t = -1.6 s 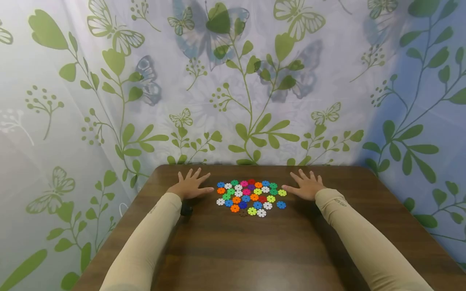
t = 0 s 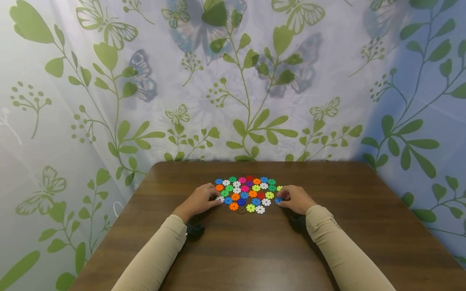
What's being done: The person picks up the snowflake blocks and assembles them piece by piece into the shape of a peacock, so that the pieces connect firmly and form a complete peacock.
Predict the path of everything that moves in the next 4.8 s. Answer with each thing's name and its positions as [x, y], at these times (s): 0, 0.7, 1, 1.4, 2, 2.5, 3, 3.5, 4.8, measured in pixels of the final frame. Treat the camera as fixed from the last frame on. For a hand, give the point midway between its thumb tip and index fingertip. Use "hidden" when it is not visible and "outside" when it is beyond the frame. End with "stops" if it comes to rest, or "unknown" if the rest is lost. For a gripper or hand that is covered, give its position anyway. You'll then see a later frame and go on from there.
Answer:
white snowflake block: [220, 200] [228, 196] [237, 198] [244, 202] [244, 202] [245, 204] [236, 193] [238, 195] [241, 201]
blue snowflake block: [278, 200] [272, 195] [262, 196] [254, 200] [252, 202] [252, 204] [243, 193] [245, 195] [246, 201]
white snowflake block: [260, 209] [260, 209] [260, 209] [260, 209] [260, 209] [260, 209] [260, 209] [260, 211] [252, 200]
left hand: [224, 201] [232, 196] [241, 200] [248, 204] [249, 204] [249, 205] [241, 194] [242, 196] [247, 202]
right hand: [282, 202] [273, 194] [264, 197] [257, 201] [255, 203] [254, 205] [268, 198] [264, 210] [256, 200]

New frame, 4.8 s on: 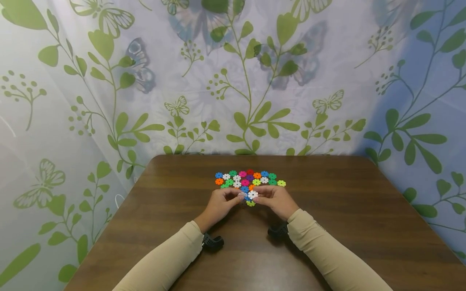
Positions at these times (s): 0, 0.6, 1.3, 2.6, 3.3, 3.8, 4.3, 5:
white snowflake block: [266, 197] [266, 197] [266, 197] [269, 200] [268, 192] [257, 193] [252, 198] [252, 199]
right hand: [257, 195] [256, 199] [265, 190] [271, 203] [272, 192] [260, 193] [256, 197] [255, 199]

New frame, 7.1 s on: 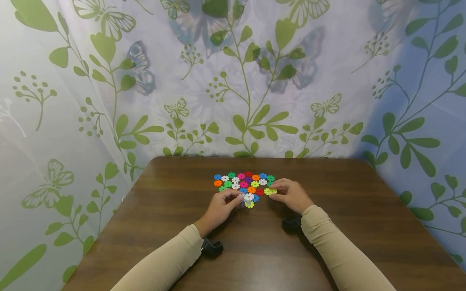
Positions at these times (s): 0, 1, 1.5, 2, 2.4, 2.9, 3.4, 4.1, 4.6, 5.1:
yellow snowflake block: [273, 192] [253, 200] [252, 199] [248, 195] [249, 196] [249, 195] [249, 196] [248, 201] [248, 202] [246, 197]
yellow snowflake block: [268, 192] [268, 192] [268, 192] [268, 192] [268, 192] [269, 193] [258, 188] [249, 196] [248, 198] [247, 191]
right hand: [273, 193] [254, 201] [254, 199] [277, 185] [274, 189] [272, 195] [261, 190] [252, 197] [251, 198] [249, 191]

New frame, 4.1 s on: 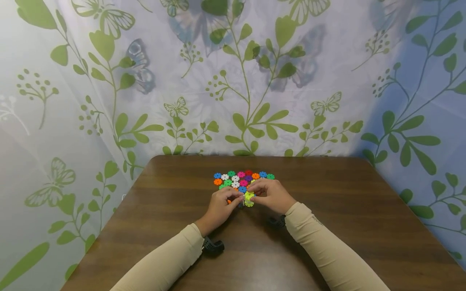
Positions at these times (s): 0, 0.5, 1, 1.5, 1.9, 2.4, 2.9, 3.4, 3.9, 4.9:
yellow snowflake block: [248, 200] [248, 201] [247, 195] [237, 185] [236, 185] [236, 185] [236, 185] [233, 184] stops
yellow snowflake block: [249, 195] [248, 197] [247, 190] [235, 187] [234, 186] [234, 187] [232, 187] [230, 185] [229, 189] [227, 190]
yellow snowflake block: [250, 204] [250, 204] [250, 204] [250, 204] [250, 204] [254, 208] [255, 194] [251, 195] stops
left hand: [247, 198] [248, 200] [247, 196] [241, 191] [240, 190] [241, 192] stops
right hand: [252, 196] [251, 197] [249, 190] [262, 189] [252, 203] [256, 209] [258, 194] [255, 195] [254, 195] [251, 195]

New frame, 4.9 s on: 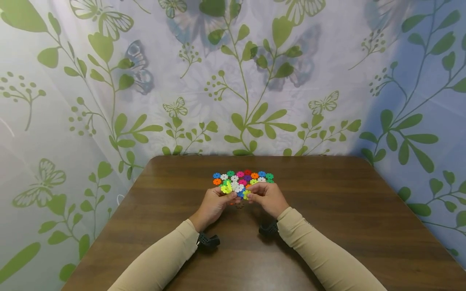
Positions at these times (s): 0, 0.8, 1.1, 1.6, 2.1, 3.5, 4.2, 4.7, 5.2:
green snowflake block: [269, 176] [269, 176] [270, 176] [271, 177] hidden [248, 189] [246, 190] stops
right hand: [250, 194] [249, 194] [267, 180] [272, 180] [275, 186] [252, 189] [250, 191] [265, 182] [274, 187]

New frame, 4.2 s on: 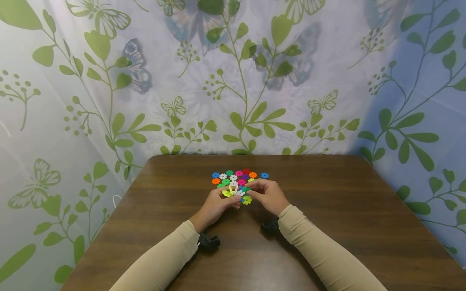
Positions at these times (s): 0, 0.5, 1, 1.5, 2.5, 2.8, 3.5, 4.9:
yellow snowflake block: [246, 200] [245, 200] [246, 201] [246, 201] [245, 202] [244, 207] stops
green snowflake block: [245, 190] [245, 192] [247, 192] [246, 192] [245, 192] [247, 197] [249, 202] [248, 201]
green snowflake block: [269, 184] [269, 184] [269, 184] [273, 191] [269, 185] [263, 182] [245, 191] [242, 192]
right hand: [250, 191] [264, 181] [273, 186] [276, 191] [274, 183] [268, 180] [251, 190] [248, 191]

